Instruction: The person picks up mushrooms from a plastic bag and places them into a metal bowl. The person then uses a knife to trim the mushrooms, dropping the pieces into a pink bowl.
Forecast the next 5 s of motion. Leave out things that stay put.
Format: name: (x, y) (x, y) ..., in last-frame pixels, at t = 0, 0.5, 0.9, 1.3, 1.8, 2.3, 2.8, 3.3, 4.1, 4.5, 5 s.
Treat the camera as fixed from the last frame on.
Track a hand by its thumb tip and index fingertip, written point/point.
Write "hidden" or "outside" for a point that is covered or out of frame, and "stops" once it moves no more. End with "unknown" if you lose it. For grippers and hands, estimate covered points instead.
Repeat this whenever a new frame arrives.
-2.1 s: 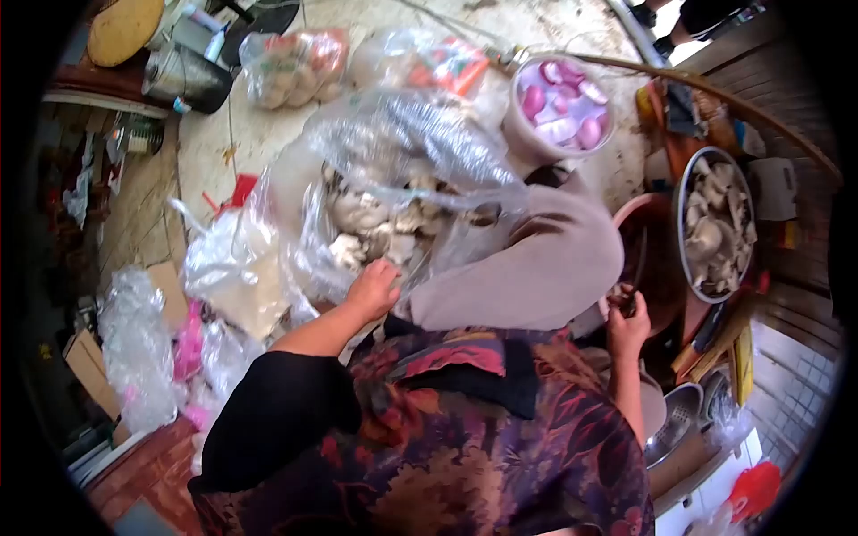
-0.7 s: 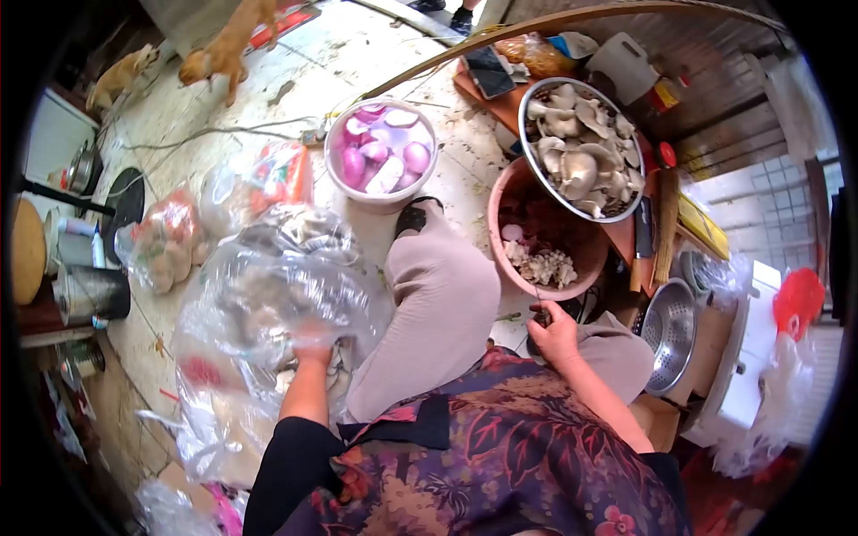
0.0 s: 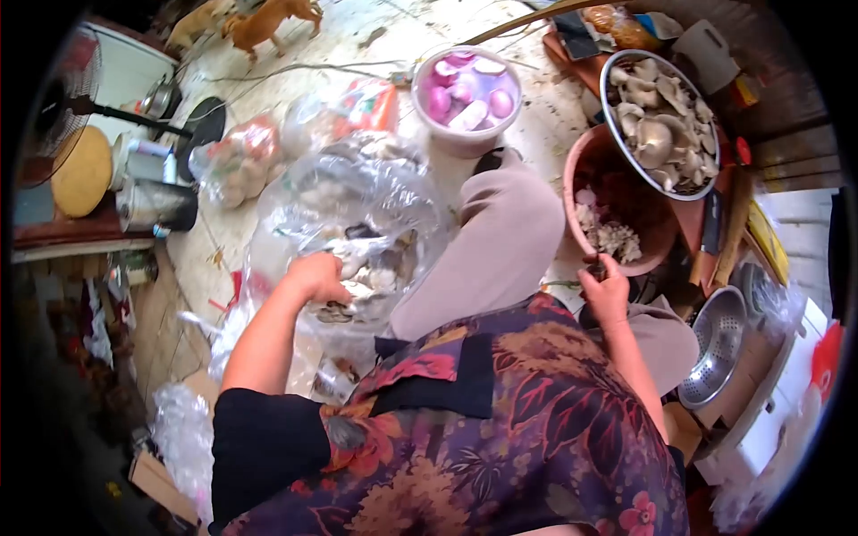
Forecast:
dark-bladed knife with wooden handle: (598, 260) (622, 241) (632, 253) (725, 261) (759, 260) (757, 200) (735, 165) (725, 157) (694, 137) (694, 140) (697, 130)
large oyster mushroom cluster: (343, 284) (294, 248) (418, 20) (728, 269) (765, 259) (759, 186) (728, 144) (699, 108) (702, 106) (716, 116) (713, 114)
left hand: (344, 301)/(331, 284) (261, 284)/(249, 242) (333, 76)/outside (670, 257)/(720, 264) (745, 249)/(746, 195) (748, 183)/(732, 132) (711, 144)/(702, 111) (682, 104)/(673, 80) (682, 114)/(683, 89) (695, 128)/(699, 103) (692, 127)/(696, 102)
right hand: (581, 272)/(585, 262) (598, 268)/(603, 255) (608, 284)/(611, 267) (710, 297)/(687, 256) (739, 283)/(732, 245) (744, 220)/(729, 181) (722, 178)/(708, 151) (712, 158)/(708, 154) (687, 161)/(683, 157) (687, 162)/(681, 163) (696, 153)/(686, 154)

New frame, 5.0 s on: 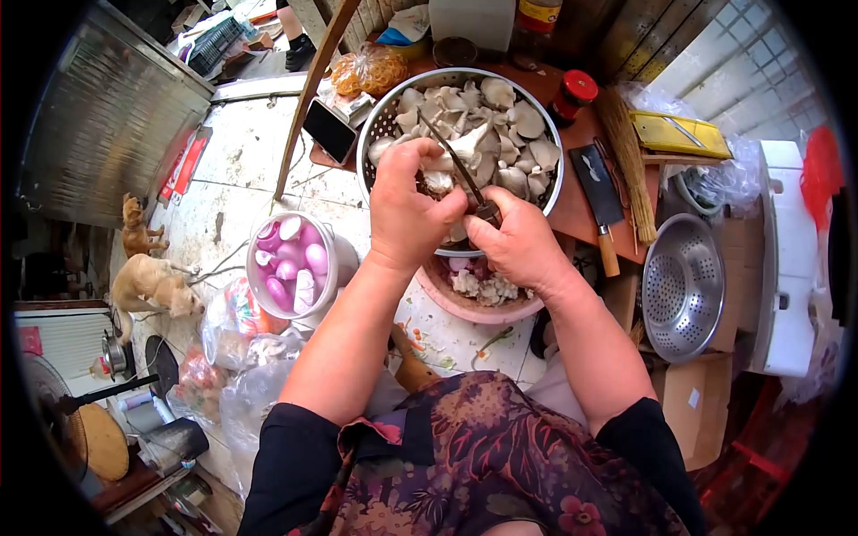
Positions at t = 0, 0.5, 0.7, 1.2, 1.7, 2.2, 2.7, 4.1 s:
dark-bladed knife with wooden handle: (465, 178) (460, 192) (455, 186) (458, 181) (460, 199) (452, 195) (456, 203) (464, 204)
large oyster mushroom cluster: (453, 161) (434, 148) (431, 141) (414, 130) (418, 129) (424, 135) (404, 134) (405, 125)
left hand: (452, 188)/(433, 154) (428, 175)/(404, 145) (423, 165)/(396, 138) (388, 149)/(376, 137) (398, 151)/(394, 143) (407, 155)/(403, 151) (393, 150)/(382, 149) (397, 156)/(381, 139)
right hand: (472, 225)/(472, 217) (471, 238)/(475, 230) (461, 236)/(464, 229) (463, 237)/(465, 217) (459, 242)/(467, 216) (464, 241)/(476, 217) stops

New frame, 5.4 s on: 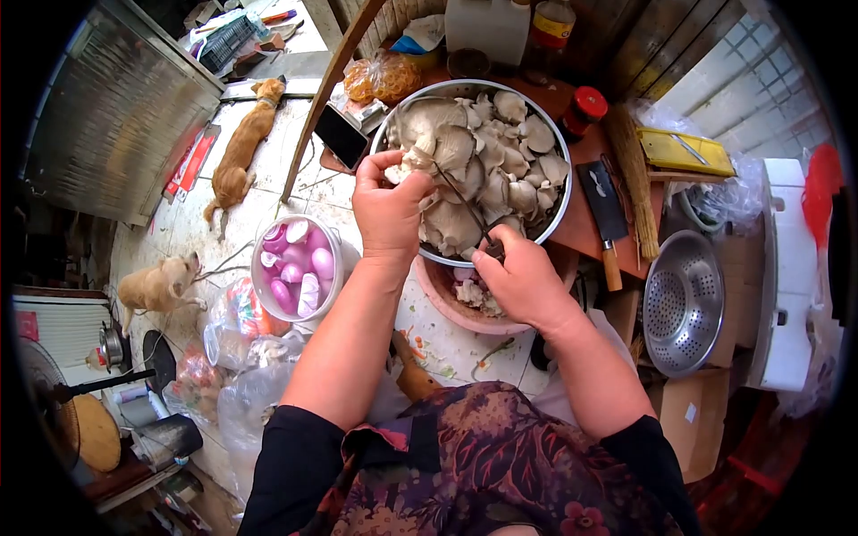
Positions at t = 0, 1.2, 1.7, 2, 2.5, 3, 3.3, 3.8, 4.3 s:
dark-bladed knife with wooden handle: (472, 214) (471, 210) (470, 210) (472, 210) (488, 194) (468, 203) (479, 191) (469, 174) (459, 177)
large oyster mushroom cluster: (432, 141) (422, 134) (422, 132) (427, 133) (401, 137) (409, 147) (443, 166) (436, 164) (429, 157)
left hand: (422, 172)/(404, 157) (412, 172)/(397, 153) (413, 167)/(393, 151) (422, 167)/(400, 146) (392, 158)/(378, 148) (408, 166)/(405, 159) (438, 183)/(436, 179) (437, 185)/(436, 181) (422, 184)/(425, 172)
right hand: (477, 256)/(484, 250) (472, 251)/(471, 251) (472, 252)/(478, 245) (476, 259)/(480, 259) (483, 242)/(485, 240) (467, 252)/(474, 249) (478, 237)/(484, 228) (473, 219)/(476, 200) (472, 222)/(473, 202)

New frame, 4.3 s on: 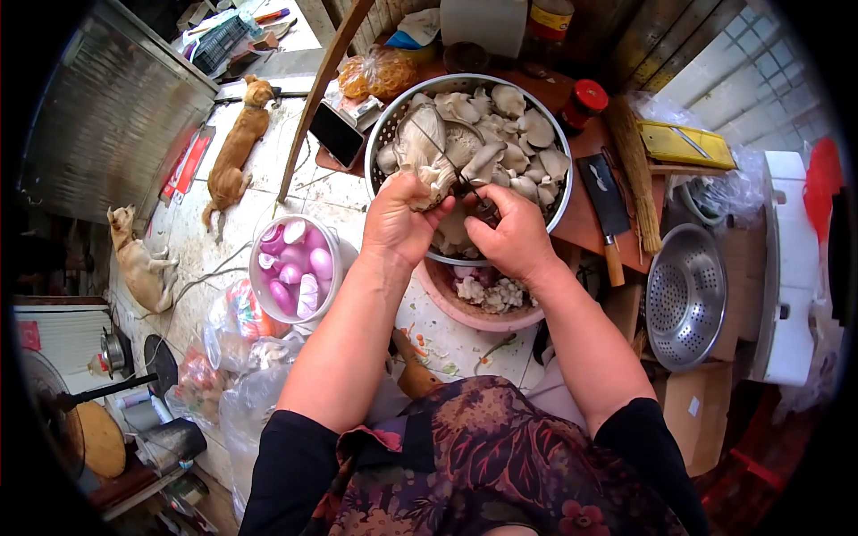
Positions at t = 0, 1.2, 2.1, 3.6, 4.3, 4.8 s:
dark-bladed knife with wooden handle: (459, 174) (533, 184) (471, 194) (536, 132) (527, 171) (491, 170)
large oyster mushroom cluster: (426, 154) (419, 138) (439, 141) (462, 160) (374, 129) (407, 134)
left hand: (420, 182)/(423, 169) (403, 171)/(388, 154) (414, 177)/(406, 159) (437, 193)/(428, 173) (382, 151)/(363, 142) (400, 166)/(384, 150)
right hand: (472, 220)/(473, 200) (515, 224)/(515, 210) (486, 251)/(481, 237) (510, 180)/(523, 152) (521, 137)/(521, 132) (475, 207)/(477, 191)

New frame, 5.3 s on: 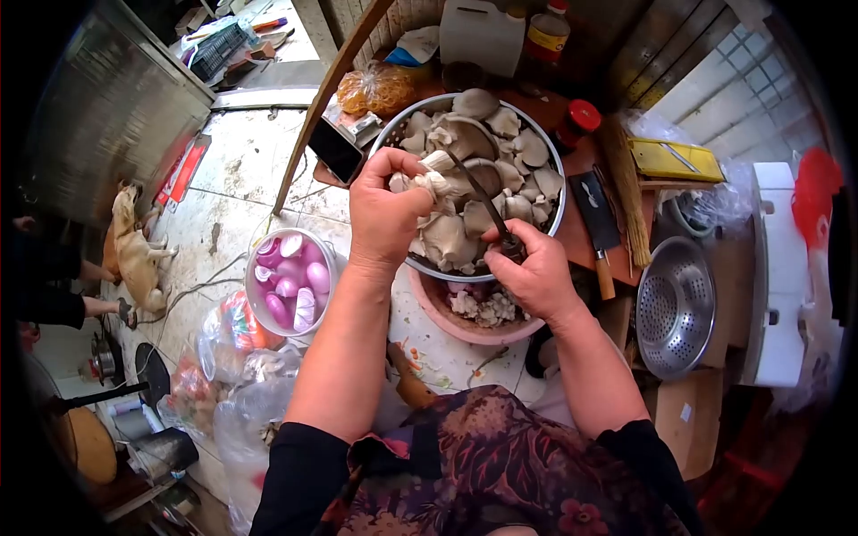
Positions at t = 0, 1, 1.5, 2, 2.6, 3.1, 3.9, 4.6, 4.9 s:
dark-bladed knife with wooden handle: (488, 205) (477, 179) (472, 189) (484, 198) (494, 195) (558, 198) (631, 208) (589, 172) (585, 188)
large oyster mushroom cluster: (442, 163) (469, 205) (425, 178) (454, 203) (419, 181) (507, 292) hidden hidden hidden
single oyster mushroom cap: hidden hidden hidden (609, 217) (609, 217) (609, 217) (603, 215) (547, 184) hidden
left hand: (426, 192)/(420, 172) (446, 217)/(459, 192) (411, 197)/(410, 163) (438, 217)/(451, 179) (408, 188)/(406, 160) (498, 303)/(514, 279) (507, 338)/(521, 313) (502, 340)/(512, 317) (483, 348)/(498, 321)
right hand: (491, 255)/(491, 241) (478, 234)/(479, 217) (473, 233)/(471, 221) (483, 247)/(476, 237) (490, 239)/(487, 232) (546, 241)/(545, 232) (608, 225)/(609, 232) (565, 175)/(562, 167) (556, 223)/(555, 211)

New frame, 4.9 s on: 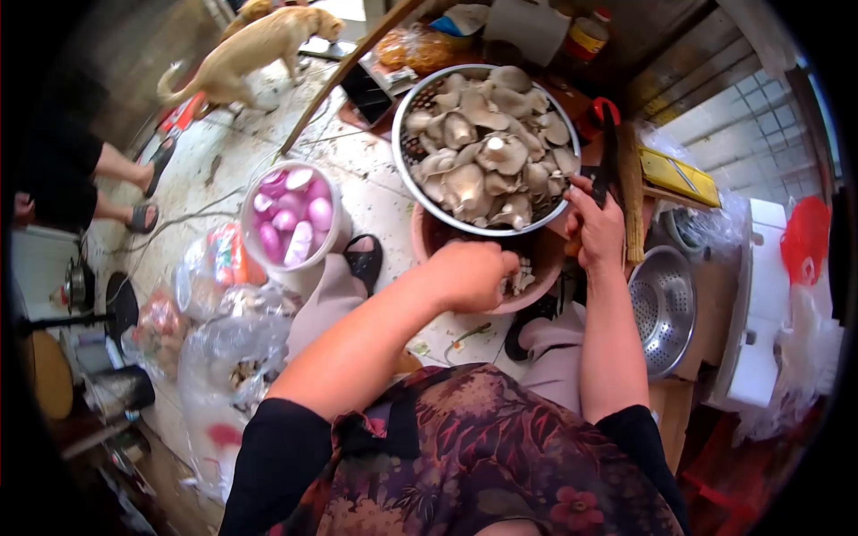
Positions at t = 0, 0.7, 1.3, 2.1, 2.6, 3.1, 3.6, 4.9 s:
dark-bladed knife with wooden handle: (606, 163) (489, 333) (491, 340) (489, 340) (474, 329) (476, 355) (512, 344) (573, 342)
oyster mushroom cluster with rounded caps: hidden (260, 411) (260, 411) (260, 411) (281, 417) (263, 470) (463, 415) (510, 352)
left hand: (492, 294)/(507, 272) (293, 430)/(295, 425) (291, 362)/(293, 364) (277, 351)/(270, 353) (269, 425)/(255, 413) (250, 495)/(239, 470) (446, 513)/(471, 534) (496, 433)/(476, 372)
right hand: (576, 188)/(574, 180) (469, 348)/(470, 333) (473, 367)/(477, 355) (472, 373)/(475, 361) (460, 370)/(464, 359) (458, 383)/(460, 367) (501, 412)/(466, 404) (548, 366)/(520, 362)

